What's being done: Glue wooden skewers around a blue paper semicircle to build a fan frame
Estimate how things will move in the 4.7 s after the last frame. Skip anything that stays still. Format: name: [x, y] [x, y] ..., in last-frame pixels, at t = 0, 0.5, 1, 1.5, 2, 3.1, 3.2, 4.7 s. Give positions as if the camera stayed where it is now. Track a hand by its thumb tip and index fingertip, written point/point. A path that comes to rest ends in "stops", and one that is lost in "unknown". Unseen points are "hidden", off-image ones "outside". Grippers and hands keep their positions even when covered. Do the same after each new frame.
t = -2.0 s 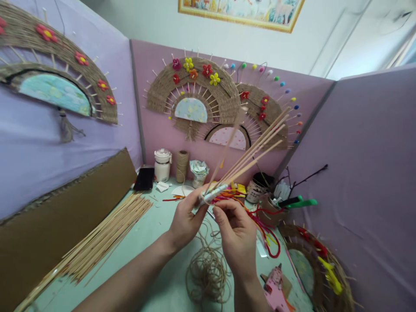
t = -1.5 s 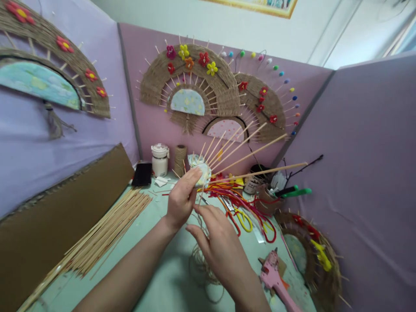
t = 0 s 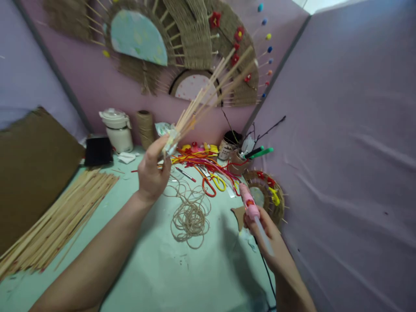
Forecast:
pink hot glue gun: [250, 205] [204, 193] [201, 195] [201, 195] [201, 194] [204, 193] [205, 193] [216, 179]
right hand: [248, 213]/[242, 212] [196, 211]/[189, 206] [195, 209]/[192, 189] [196, 207]/[194, 190] [196, 206]/[193, 190] [198, 206]/[196, 191] [199, 204]/[196, 191] [211, 188]/[206, 181]

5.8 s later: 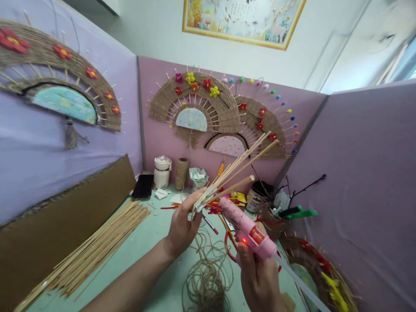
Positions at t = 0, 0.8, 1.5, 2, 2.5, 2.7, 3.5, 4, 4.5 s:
blue semicircle fan frame with wooden skewers: [203, 199] [204, 198] [198, 193] [202, 192] [205, 193] [202, 197] [210, 200] stops
pink hot glue gun: [248, 228] [249, 221] [264, 264] outside stops
left hand: [200, 210]/[200, 195] [200, 209]/[197, 193] [196, 202]/[193, 186] [195, 206]/[201, 190] [197, 205]/[204, 188] [201, 206]/[204, 189] [205, 209]/[206, 193] [208, 211]/[206, 195] [209, 211]/[205, 196]
right hand: [241, 240]/[238, 236] [244, 231]/[242, 230] unknown

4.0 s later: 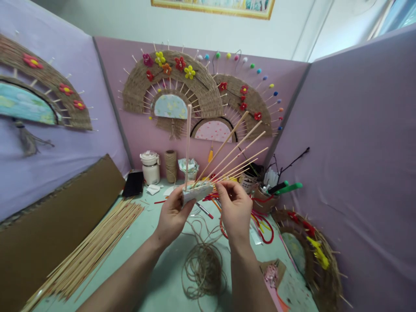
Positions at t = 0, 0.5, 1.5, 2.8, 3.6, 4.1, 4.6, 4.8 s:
blue semicircle fan frame with wooden skewers: [198, 192] [197, 191] [179, 184] [183, 188] stops
loose jute twine: [203, 268] [204, 268] [202, 268] [202, 269] [194, 275] [194, 276] [194, 275] [195, 272]
left hand: [195, 199]/[191, 184] [195, 199]/[190, 186] [178, 189]/[168, 176] [179, 183]/[178, 179] [186, 195]/[182, 188] [185, 193]/[187, 183] stops
right hand: [218, 183]/[218, 185] [216, 183]/[215, 186] [204, 188]/[205, 189] [200, 192]/[205, 180] [173, 217]/[168, 195] [172, 215]/[168, 198] [178, 215]/[173, 199] [186, 206]/[187, 191]

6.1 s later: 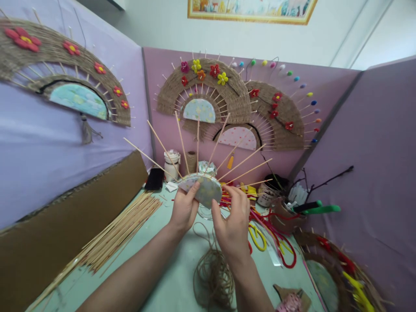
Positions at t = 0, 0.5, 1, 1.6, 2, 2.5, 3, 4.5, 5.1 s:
pink hot glue gun: [290, 303] [290, 303] [290, 303] outside [301, 292] [250, 221] [245, 213] [243, 216] [242, 215]
left hand: [200, 181]/[197, 176] [210, 188]/[209, 181] [212, 190]/[212, 187] [211, 189]/[211, 179] [212, 189]/[211, 181] [211, 191]/[210, 183] [213, 195]/[213, 187] [217, 198]/[218, 191] [218, 199]/[219, 193]
right hand: [217, 200]/[224, 186] [215, 200]/[221, 184] [244, 220]/[247, 203] outside [303, 309]/[302, 292] [250, 238]/[231, 240] [243, 228]/[231, 229] [241, 231]/[230, 237] [241, 229]/[230, 239]

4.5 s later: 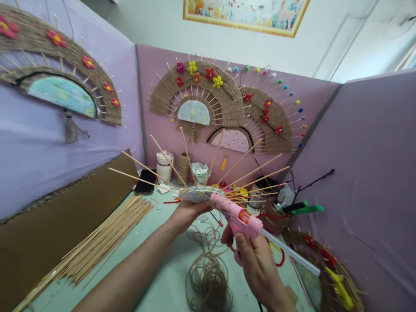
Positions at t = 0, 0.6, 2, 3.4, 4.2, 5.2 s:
pink hot glue gun: [237, 218] [237, 218] [244, 216] [249, 213] stops
left hand: [211, 201]/[212, 193] [212, 202]/[213, 195] [210, 199]/[211, 191] [207, 196]/[206, 187] [205, 194]/[203, 187] [204, 193]/[203, 185]
right hand: [235, 233]/[224, 240] [235, 232]/[224, 242] [242, 228]/[232, 243] [248, 224]/[238, 242] stops

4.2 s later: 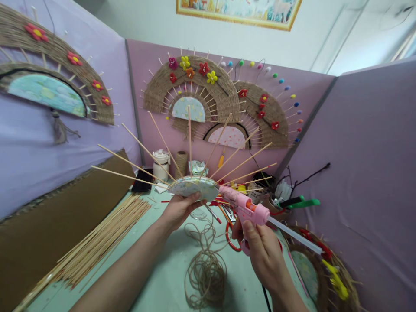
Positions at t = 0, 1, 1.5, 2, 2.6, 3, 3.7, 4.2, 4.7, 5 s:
blue semicircle fan frame with wooden skewers: [194, 188] [193, 187] [190, 184] [192, 185] [198, 192] [206, 198] [205, 197] stops
pink hot glue gun: [245, 208] [244, 207] [256, 249] [265, 289] [272, 280] [279, 271] stops
left hand: [201, 192]/[200, 185] [200, 191]/[199, 183] [196, 188]/[194, 181] [199, 190]/[199, 183] [207, 196]/[208, 191] [215, 205]/[212, 198] [213, 203]/[211, 195] [211, 199]/[211, 191] stops
right hand: [243, 219]/[236, 239] [242, 219]/[237, 239] [253, 254]/[257, 267] [264, 294]/[267, 280] [231, 204]/[230, 215] [243, 191]/[241, 196] [237, 192]/[235, 200] [235, 192]/[234, 201] [233, 193]/[232, 203] [232, 193]/[232, 205]

